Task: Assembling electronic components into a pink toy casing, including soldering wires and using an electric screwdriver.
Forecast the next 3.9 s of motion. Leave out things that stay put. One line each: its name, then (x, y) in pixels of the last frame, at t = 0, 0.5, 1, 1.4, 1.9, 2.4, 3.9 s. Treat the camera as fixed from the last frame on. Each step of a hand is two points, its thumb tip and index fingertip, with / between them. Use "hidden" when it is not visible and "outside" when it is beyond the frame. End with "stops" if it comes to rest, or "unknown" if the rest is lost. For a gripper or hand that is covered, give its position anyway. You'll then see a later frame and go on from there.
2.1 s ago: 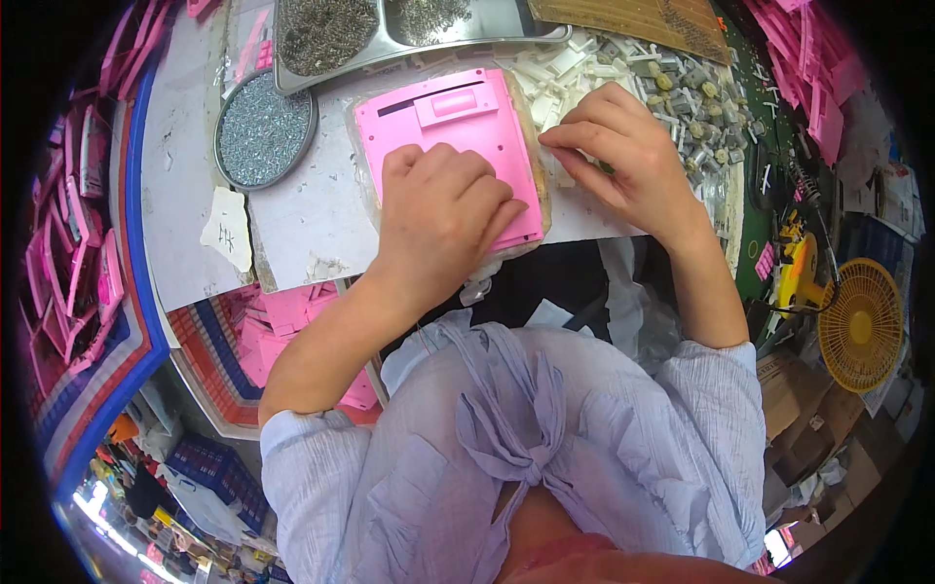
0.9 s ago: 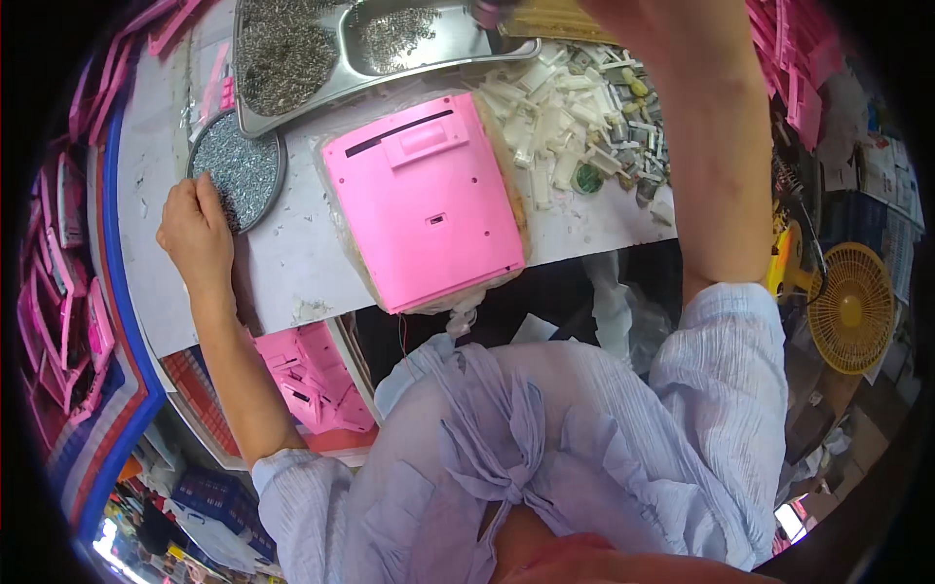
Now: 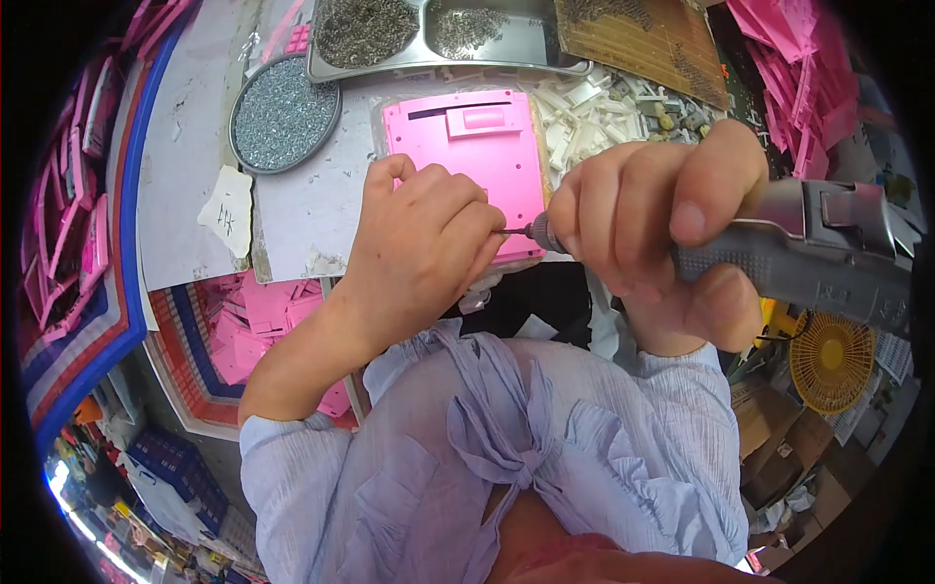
grey electric screwdriver: (760, 245) (738, 231) (755, 259) (753, 286) (672, 367) (691, 252) (575, 89)
left hand: (493, 236)/(491, 225) (475, 237)/(477, 226) (497, 242)/(492, 234) (459, 218)/(452, 208) (477, 227)/(459, 227) (481, 233)/(462, 232) (451, 218)/(436, 202)
right hand: (738, 327)/(696, 211) (710, 292)/(667, 178) (730, 337)/(697, 219) (709, 343)/(688, 253) (557, 329)/(588, 314) (559, 257)/(590, 237) (554, 226)/(502, 151)

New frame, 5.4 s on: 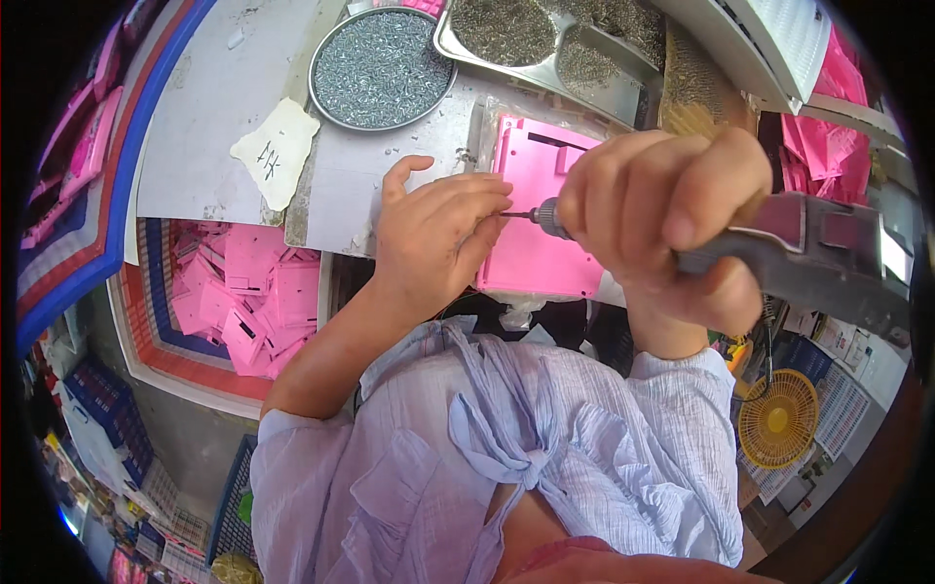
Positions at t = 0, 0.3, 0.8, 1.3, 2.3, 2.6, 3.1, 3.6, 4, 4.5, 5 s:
closed pink toy casing: (546, 209) (546, 209) (546, 209) (546, 209) (546, 209) (546, 209) (546, 209) (546, 209) (555, 213) (215, 293) hidden
grey electric screwdriver: (760, 251) (723, 297) (722, 326) (648, 315) (615, 423) (784, 379) (784, 263) (786, 268) (794, 354) (835, 249) (835, 226)
left hand: (499, 220)/(500, 208) (495, 225)/(491, 218) (488, 221)/(489, 202) (388, 88)/(373, 81) (473, 275)/(511, 239) (513, 258)/(555, 227) (538, 243)/(575, 218) (538, 240)/(573, 219) (552, 193)/(575, 158) (207, 324)/(209, 332) unknown
right hand: (740, 286)/(681, 206) (694, 320)/(642, 228) (719, 343)/(666, 246) (504, 293)/(534, 267) (509, 373)/(525, 340) (705, 348)/(703, 302) (711, 222)/(699, 213) (708, 231)/(698, 214) (729, 314)/(719, 275) (806, 216)/(795, 183) (798, 197)/(787, 164)

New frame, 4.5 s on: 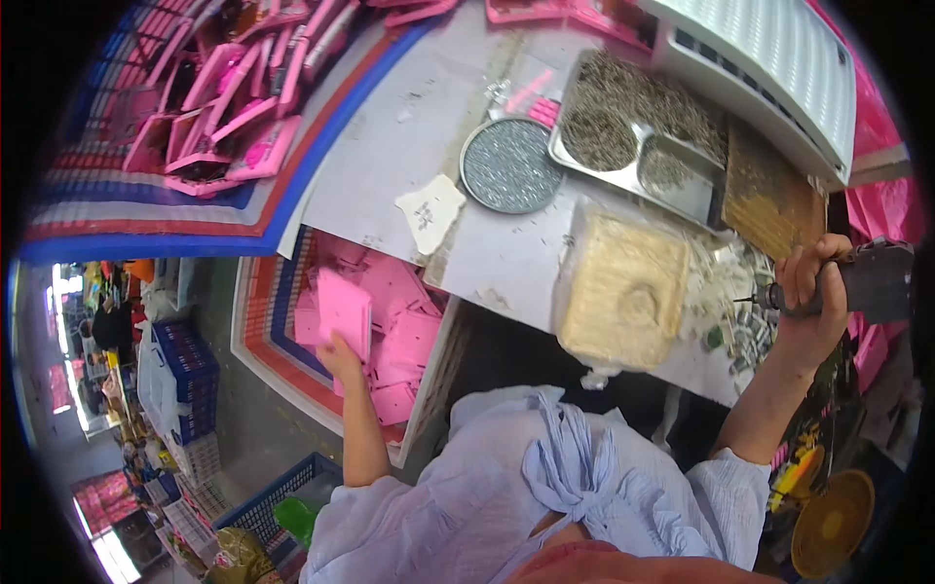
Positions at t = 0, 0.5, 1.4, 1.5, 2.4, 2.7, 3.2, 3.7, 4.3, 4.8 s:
grey electric screwdriver: (850, 285) (847, 270) (843, 201) (797, 99) stops
open pink toy casing with circuit board: hidden outside outside outside (629, 293) stops
left hand: (331, 333)/(328, 342) (344, 16)/(329, 13) outside outside (597, 352)/(619, 323) (603, 357)/(630, 324) (588, 375)/(595, 364) (543, 376)/(551, 362) (558, 352)/(562, 337) (550, 357)/(555, 340)
right hand: (828, 267)/(817, 240) (820, 251)/(814, 226) (829, 232)/(855, 203) (839, 284)/(878, 265) (670, 310)/(673, 289) (671, 316)/(677, 292) (619, 357)/(621, 333) (574, 353)/(587, 340) (846, 91)/(849, 88) unknown

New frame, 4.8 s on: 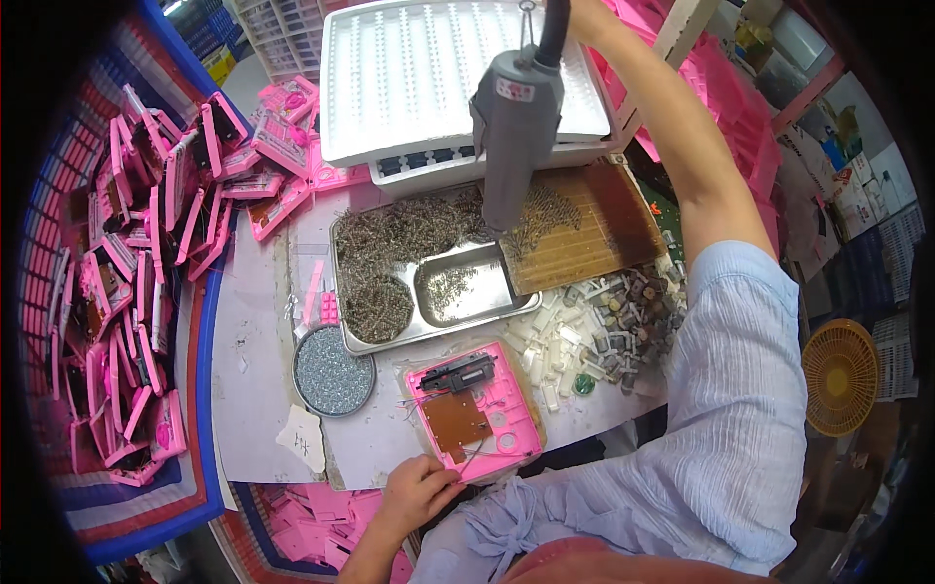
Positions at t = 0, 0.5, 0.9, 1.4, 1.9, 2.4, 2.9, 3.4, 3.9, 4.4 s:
white plastic slider piece: hidden hidden hidden hidden hidden (577, 401) (585, 407) (571, 417) (578, 414) (533, 458)
left hand: (462, 488)/(455, 477) (459, 485)/(451, 476) (461, 480)/(454, 470) (462, 482)/(455, 470) (456, 489)/(455, 473) (475, 264)/(469, 260) (475, 272)/(474, 266) (504, 285)/(507, 276) (490, 395)/(498, 381) (497, 457)/(517, 456)
right hand: (562, 4)/(562, 4) (575, 212)/(562, 205) (513, 436)/(502, 432) (520, 442)/(509, 432) (565, 409)/(557, 402) (587, 408)/(580, 400) (590, 413)/(583, 403) (577, 422)/(566, 415) (567, 426)/(569, 407) (547, 465)/(528, 453)

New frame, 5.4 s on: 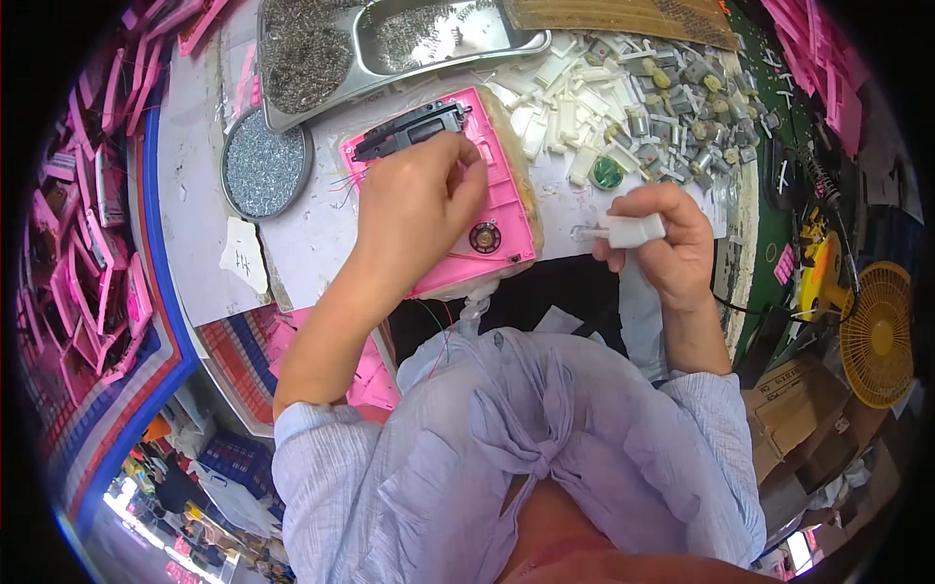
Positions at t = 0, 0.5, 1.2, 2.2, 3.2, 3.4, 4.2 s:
white plastic slider piece: (631, 231) (562, 200) (483, 199) hidden hidden hidden hidden
small grey component with yellowish cap: hidden hidden hidden (576, 160) (695, 173) (700, 177) (622, 171)
left hand: (487, 174)/(476, 162) (458, 191)/(456, 182) (442, 201)/(436, 193) (565, 186)/(559, 141) (638, 2)/outside outside (572, 96)/(577, 79)
right hand: (641, 251)/(610, 201) (577, 222)/(568, 185) (507, 210)/(497, 190) (587, 183)/(566, 155) (685, 196)/(697, 138) (690, 203)/(701, 145) (630, 184)/(618, 146)

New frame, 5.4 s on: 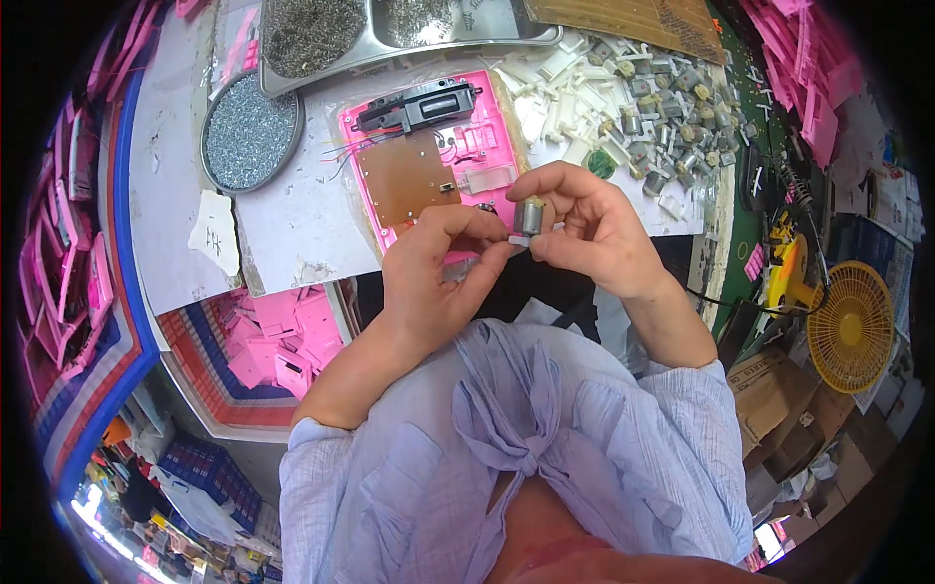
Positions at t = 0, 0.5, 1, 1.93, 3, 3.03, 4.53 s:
small grey component with yellowish cap: (529, 219) (520, 241) (515, 262) (529, 224) (624, 162) (619, 165) (541, 236)
left hand: (502, 245)/(486, 223) (490, 250)/(479, 246) (481, 260)/(478, 246) (450, 218)/(446, 203) (429, 229)/(432, 213) (429, 232)/(432, 215) (515, 260)/(510, 217)
right hand: (528, 247)/(506, 192) (528, 252)/(517, 182) (524, 270)/(509, 248) (548, 238)/(537, 222) (631, 180)/(621, 147) (628, 180)/(618, 148) (552, 253)/(525, 205)

